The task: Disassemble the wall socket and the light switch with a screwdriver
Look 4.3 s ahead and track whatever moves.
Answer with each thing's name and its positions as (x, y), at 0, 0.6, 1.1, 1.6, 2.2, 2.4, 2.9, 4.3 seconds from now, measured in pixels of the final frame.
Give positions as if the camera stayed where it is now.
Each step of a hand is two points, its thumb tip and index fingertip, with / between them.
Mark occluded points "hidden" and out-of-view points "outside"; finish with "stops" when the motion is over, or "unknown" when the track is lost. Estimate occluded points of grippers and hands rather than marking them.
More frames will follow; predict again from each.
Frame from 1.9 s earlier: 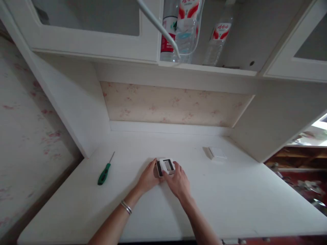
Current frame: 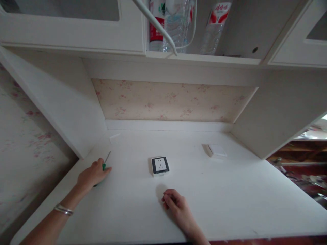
green-handled screwdriver: (103, 167) (142, 187) (186, 168) (174, 149) (168, 149) (168, 149) (163, 148) (163, 150)
left hand: (111, 166)/(104, 164) (143, 180)/(143, 181) (158, 176)/(157, 171) (160, 172)/(153, 157) stops
right hand: (166, 195)/(163, 196) (148, 216)/(148, 191) (184, 164)/(184, 157) (182, 135)/(177, 142) (173, 137)/(169, 143) (172, 137)/(169, 143) (161, 140)/(166, 138) (164, 146)/(165, 144)

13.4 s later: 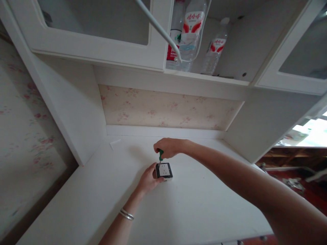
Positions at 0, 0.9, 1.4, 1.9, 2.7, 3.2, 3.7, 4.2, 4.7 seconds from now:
right hand: (161, 158)/(157, 153) (155, 152)/(161, 152) (154, 153)/(160, 151) (155, 155)/(157, 148) (159, 158)/(151, 153) (158, 157)/(152, 151) (154, 152)/(157, 149) (157, 152)/(153, 150) (155, 157)/(154, 151)

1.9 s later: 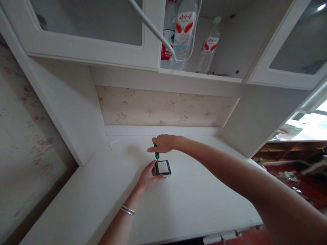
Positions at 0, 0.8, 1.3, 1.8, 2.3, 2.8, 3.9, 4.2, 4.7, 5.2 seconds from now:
right hand: (153, 152)/(156, 146) (157, 155)/(150, 151) (156, 154)/(151, 149) (153, 150)/(155, 148) (155, 150)/(152, 148) (154, 154)/(152, 149) (152, 151)/(152, 147) (154, 152)/(153, 147) (160, 152)/(154, 149) (162, 150)/(155, 149)

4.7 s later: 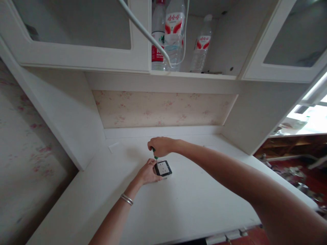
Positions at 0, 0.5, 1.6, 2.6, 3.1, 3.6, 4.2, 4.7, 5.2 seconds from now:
green-handled screwdriver: (155, 156) (155, 155) (171, 152) (170, 151) (163, 154) (161, 155) (162, 154) (160, 156) (157, 158)
right hand: (156, 154)/(150, 151) (158, 152)/(151, 151) (172, 147)/(171, 146) (171, 147)/(169, 146) (163, 150)/(162, 150) (163, 151)/(161, 151) (163, 151)/(161, 150) (159, 153)/(159, 151) (157, 153)/(156, 153)

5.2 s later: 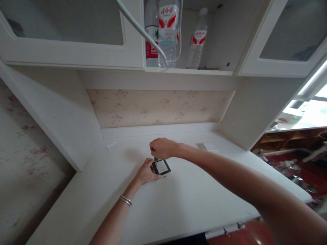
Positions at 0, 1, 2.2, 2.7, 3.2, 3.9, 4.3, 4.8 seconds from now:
green-handled screwdriver: (155, 157) (156, 156) (155, 152) (178, 142) (177, 171) (169, 166) stops
black-framed white wall socket: (161, 167) (161, 167) hidden (157, 164) (153, 173) (160, 173) stops
right hand: (155, 152)/(154, 152) (153, 151)/(154, 150) (154, 153)/(151, 150) (183, 139)/(181, 138) (181, 177)/(177, 172) (169, 171)/(164, 169) (167, 173)/(163, 169) (167, 174)/(164, 170)

